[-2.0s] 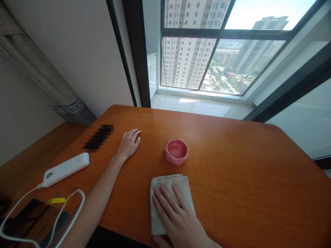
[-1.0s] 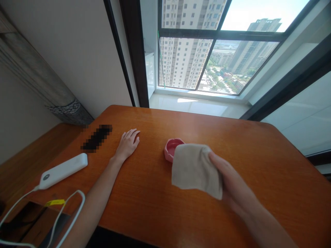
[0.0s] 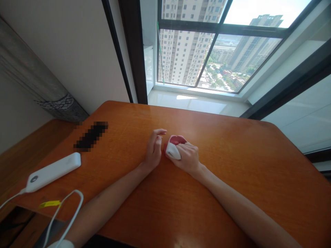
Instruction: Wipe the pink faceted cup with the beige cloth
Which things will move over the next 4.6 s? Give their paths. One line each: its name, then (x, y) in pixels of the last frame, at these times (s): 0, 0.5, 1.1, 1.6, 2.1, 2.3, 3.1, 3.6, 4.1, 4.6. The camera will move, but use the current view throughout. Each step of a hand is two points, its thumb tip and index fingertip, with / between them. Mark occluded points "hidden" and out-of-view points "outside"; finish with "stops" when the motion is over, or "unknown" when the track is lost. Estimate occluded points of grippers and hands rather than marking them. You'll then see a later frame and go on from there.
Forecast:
pink faceted cup: (177, 143) (175, 145) (169, 149) stops
beige cloth: (174, 152) (183, 133) (182, 144) (182, 143) (181, 140) (181, 141) (180, 138) stops
left hand: (158, 137)/(165, 133) (176, 158)/(179, 144) (175, 168)/(168, 137) (175, 169)/(170, 139) (175, 167)/(171, 137) stops
right hand: (167, 151)/(177, 157) (180, 131)/(179, 139) (181, 143)/(175, 152) (182, 142)/(175, 151) (183, 139)/(174, 146) (182, 138)/(175, 147) stops

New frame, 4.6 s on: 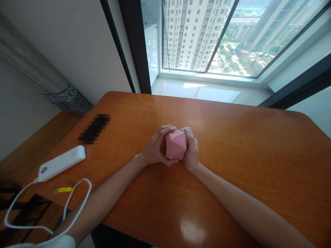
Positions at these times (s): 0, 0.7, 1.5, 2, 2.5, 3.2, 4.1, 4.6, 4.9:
beige cloth: (187, 132) (187, 133) (187, 139) (186, 137) stops

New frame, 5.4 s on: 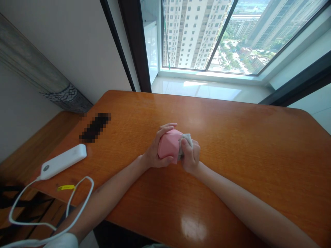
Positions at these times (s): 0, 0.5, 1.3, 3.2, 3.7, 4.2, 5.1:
pink faceted cup: (170, 145) (170, 145) (168, 146) (179, 142) (180, 140) (180, 141) (175, 142)
beige cloth: (186, 141) (184, 134) (183, 137) hidden (187, 151) (186, 152) (185, 142)
left hand: (173, 164)/(170, 128) (176, 165)/(170, 130) (173, 166)/(168, 132) (182, 160)/(182, 134) (175, 152)/(183, 134) (179, 155)/(180, 130) (180, 160)/(173, 126)
right hand: (179, 138)/(182, 152) (182, 130)/(181, 145) (182, 134)/(181, 150) unknown

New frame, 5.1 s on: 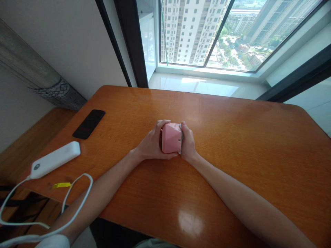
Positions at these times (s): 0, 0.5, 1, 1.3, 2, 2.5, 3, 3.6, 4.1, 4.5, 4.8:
left hand: (177, 156)/(170, 122) (176, 156)/(170, 122) (174, 155)/(169, 119) (175, 162)/(171, 122) (171, 151)/(173, 128) (174, 155)/(172, 123) (173, 159)/(171, 121) (175, 155)/(173, 124) (173, 161)/(173, 125) (174, 158)/(175, 128) (175, 153)/(172, 124)

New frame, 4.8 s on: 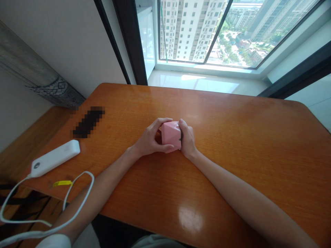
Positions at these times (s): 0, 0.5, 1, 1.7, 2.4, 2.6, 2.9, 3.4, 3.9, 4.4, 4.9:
left hand: (175, 150)/(172, 121) (172, 160)/(173, 125) (176, 156)/(175, 123) (174, 159)/(176, 127) (174, 142)/(170, 120) (175, 157)/(173, 124) (175, 153)/(176, 128) (177, 148)/(175, 124) (168, 139)/(169, 120) (176, 156)/(178, 131) (175, 147)/(172, 124)

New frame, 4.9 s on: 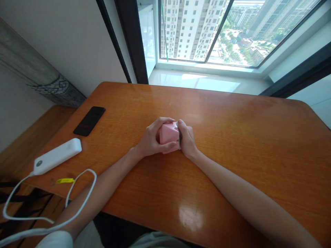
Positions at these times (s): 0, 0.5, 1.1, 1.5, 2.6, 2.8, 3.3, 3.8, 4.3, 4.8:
beige cloth: (180, 137) (180, 139) (180, 133) (183, 124) (183, 123) (183, 123) (186, 122) (185, 123) (182, 126) (183, 126)
left hand: (177, 145)/(174, 122) (176, 160)/(177, 126) (171, 151)/(173, 124) (174, 155)/(171, 119) (176, 151)/(174, 118) (175, 150)/(170, 116) (175, 151)/(173, 119) (176, 152)/(174, 117) (172, 148)/(171, 116) (173, 147)/(170, 116)
right hand: (179, 119)/(176, 134) (179, 118)/(177, 134) (182, 116)/(179, 133) (181, 120)/(177, 134) (185, 116)/(180, 130) (182, 119)/(177, 130) (182, 117)/(182, 130) (179, 121)/(179, 131) (174, 126)/(179, 139) (175, 125)/(179, 137)

